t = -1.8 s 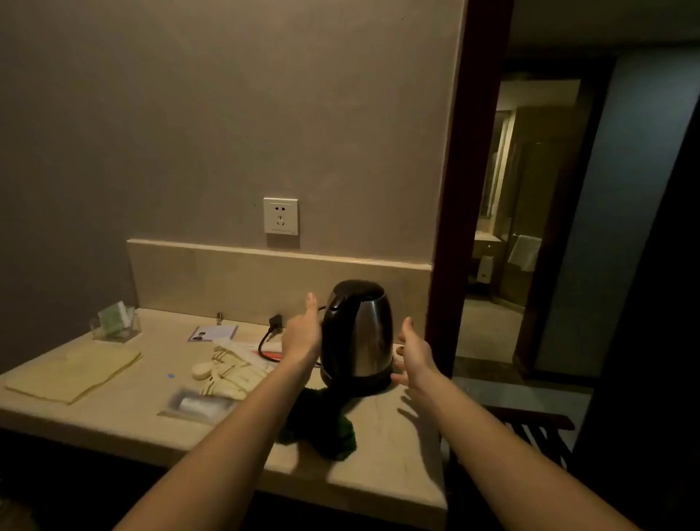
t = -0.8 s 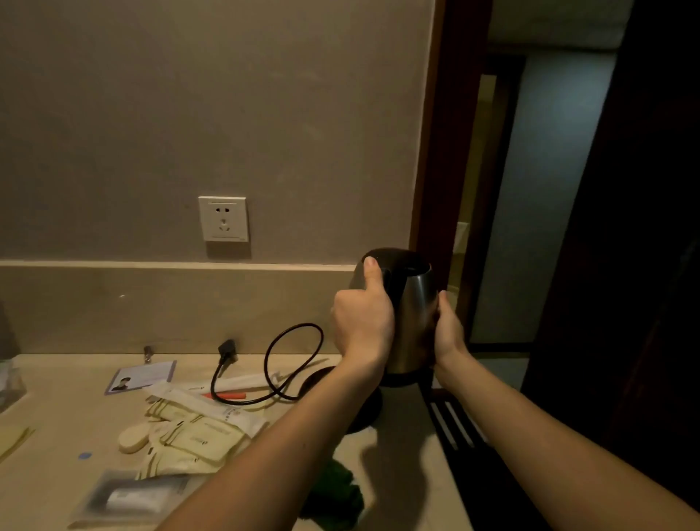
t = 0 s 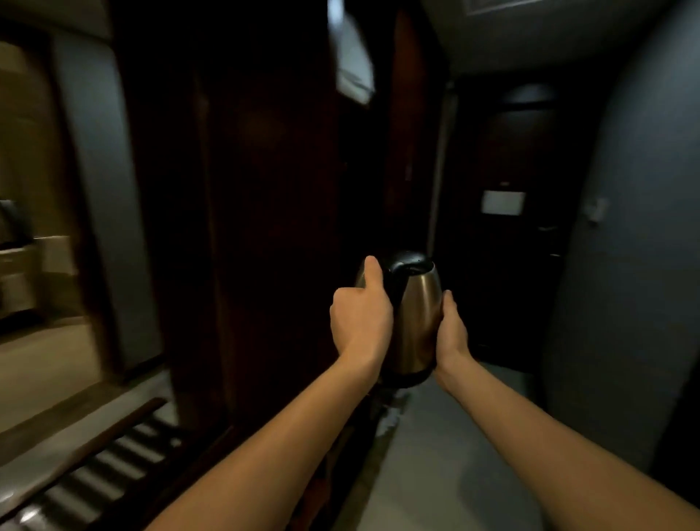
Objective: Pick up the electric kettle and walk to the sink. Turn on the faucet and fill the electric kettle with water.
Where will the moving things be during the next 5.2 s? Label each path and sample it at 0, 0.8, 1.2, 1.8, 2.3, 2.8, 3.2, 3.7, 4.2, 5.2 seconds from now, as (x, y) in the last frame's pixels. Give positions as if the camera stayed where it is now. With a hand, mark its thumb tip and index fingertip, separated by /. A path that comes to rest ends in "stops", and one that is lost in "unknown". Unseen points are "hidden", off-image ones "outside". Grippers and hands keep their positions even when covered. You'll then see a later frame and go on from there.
stainless steel electric kettle with black lid: (402, 320) outside outside outside hidden hidden hidden hidden hidden hidden
left hand: (373, 256)/(391, 302) outside outside outside unknown
right hand: (445, 293)/(416, 302) outside outside unknown

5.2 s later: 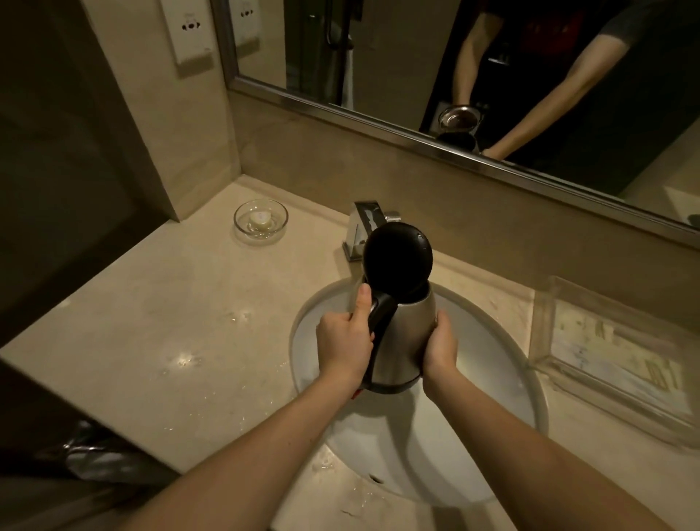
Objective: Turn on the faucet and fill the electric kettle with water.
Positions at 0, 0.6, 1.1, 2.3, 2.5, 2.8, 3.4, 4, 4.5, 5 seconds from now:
stainless steel electric kettle with black lid: (394, 331) (369, 332) (369, 317) (371, 313) (373, 314) (375, 313) (370, 313) (370, 308) stops
chrome faucet lever: (394, 219) (394, 219) (398, 223) (406, 226) stops
left hand: (365, 284)/(375, 335) (334, 293)/(350, 330) (336, 282)/(349, 320) (331, 271)/(348, 303) (334, 270)/(350, 304) (339, 268)/(350, 303) (333, 268)/(346, 306) (334, 264)/(347, 303) (340, 265)/(355, 306) (341, 265)/(352, 307)
right hand: (436, 313)/(414, 321) (422, 251)/(410, 265) (402, 227)/(409, 235) (399, 309)/(393, 317) (400, 310)/(398, 319) (402, 308)/(398, 318) (402, 313)/(397, 319) (394, 304)/(391, 316) stops

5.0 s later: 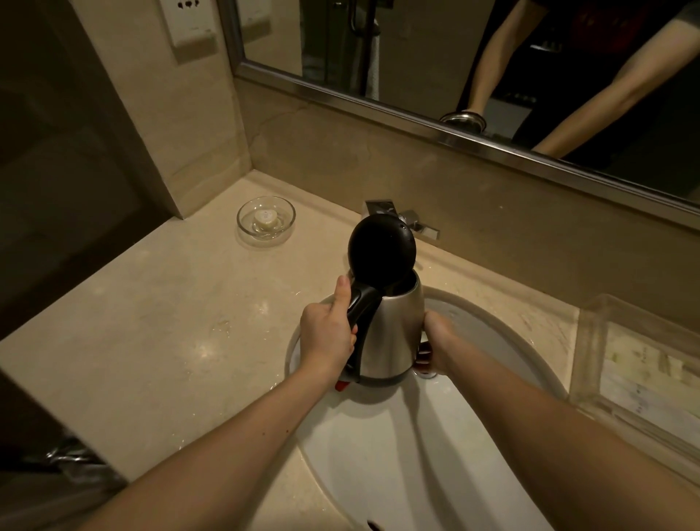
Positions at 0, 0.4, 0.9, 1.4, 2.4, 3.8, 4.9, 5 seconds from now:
stainless steel electric kettle with black lid: (384, 325) (383, 323) (386, 322) (388, 322) (393, 330) (371, 337) (380, 331) (381, 332)
left hand: (343, 276)/(355, 325) (342, 273)/(353, 320) (347, 272)/(356, 320) (349, 273)/(358, 322) (354, 281)/(365, 327) (326, 289)/(342, 336) (337, 282)/(352, 326) (339, 283)/(351, 328)

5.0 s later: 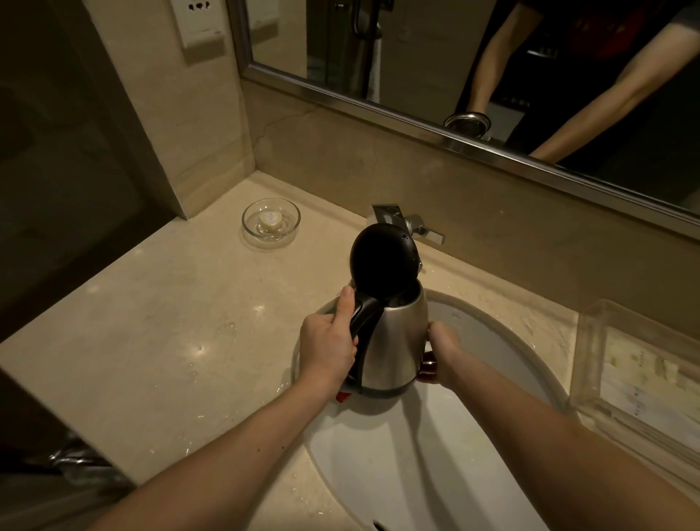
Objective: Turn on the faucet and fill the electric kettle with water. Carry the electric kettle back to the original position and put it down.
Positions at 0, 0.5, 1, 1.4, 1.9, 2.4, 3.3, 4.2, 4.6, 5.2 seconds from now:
stainless steel electric kettle with black lid: (387, 335) (389, 334) (390, 330) (392, 328) (388, 326) (388, 322) (390, 322) (389, 318) (389, 326) (376, 358)
left hand: (348, 287)/(360, 332) (350, 286)/(361, 334) (353, 281)/(361, 330) (354, 281)/(363, 329) (350, 278)/(361, 326) (349, 275)/(362, 322) (359, 275)/(364, 326) (357, 277)/(360, 329) (355, 281)/(360, 339) (334, 315)/(343, 373)
right hand: (422, 330)/(414, 336) (421, 328)/(414, 336) (423, 324)/(418, 334) (423, 324)/(418, 333) (420, 320)/(413, 328) (418, 316)/(410, 326) (425, 321)/(415, 336) (445, 258)/(433, 239) (437, 300)/(426, 308) (408, 346)/(394, 356)

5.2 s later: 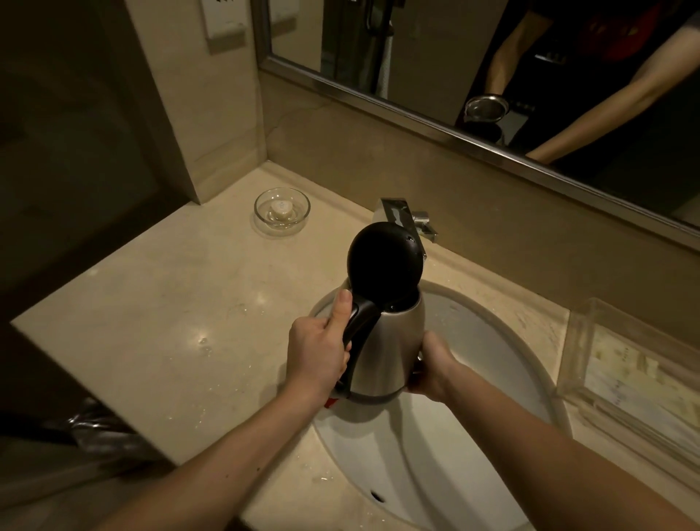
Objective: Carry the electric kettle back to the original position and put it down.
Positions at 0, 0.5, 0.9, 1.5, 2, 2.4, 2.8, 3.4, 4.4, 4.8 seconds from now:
stainless steel electric kettle with black lid: (381, 340) (376, 325) outside hidden hidden hidden hidden hidden hidden hidden
left hand: (348, 295)/(352, 349) (304, 248)/(325, 343) unknown
right hand: (410, 333)/(395, 342) (423, 293)/(397, 317) (422, 39)/(371, 131) unknown

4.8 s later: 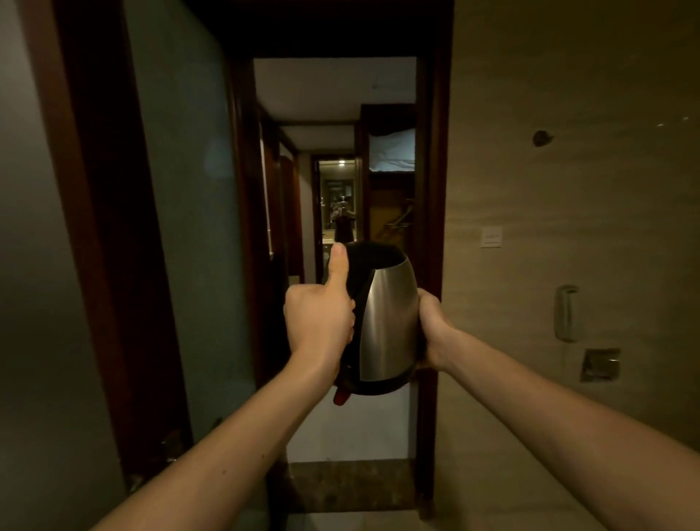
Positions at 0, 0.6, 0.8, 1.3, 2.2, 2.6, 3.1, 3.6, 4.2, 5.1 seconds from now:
stainless steel electric kettle with black lid: (376, 319) (379, 291) (378, 288) (341, 273) (331, 248) (333, 245) (320, 240) (308, 237) (293, 233) (265, 228)
left hand: (338, 243)/(356, 301) (357, 229)/(371, 274) (359, 232)/(370, 271) (325, 232)/(332, 261) (324, 221)/(329, 234) (327, 219)/(331, 231) (312, 219)/(316, 229) (301, 219)/(304, 228) (287, 218)/(289, 226) (260, 216)/(262, 223)
right hand: (409, 292)/(388, 308) (392, 270)/(375, 285) (387, 271)/(375, 286) (354, 260)/(340, 272) (339, 241)/(331, 248) (339, 240)/(330, 246) (326, 237)/(320, 241) (312, 234)/(307, 238) (295, 230)/(292, 234) (269, 226)/(268, 229)

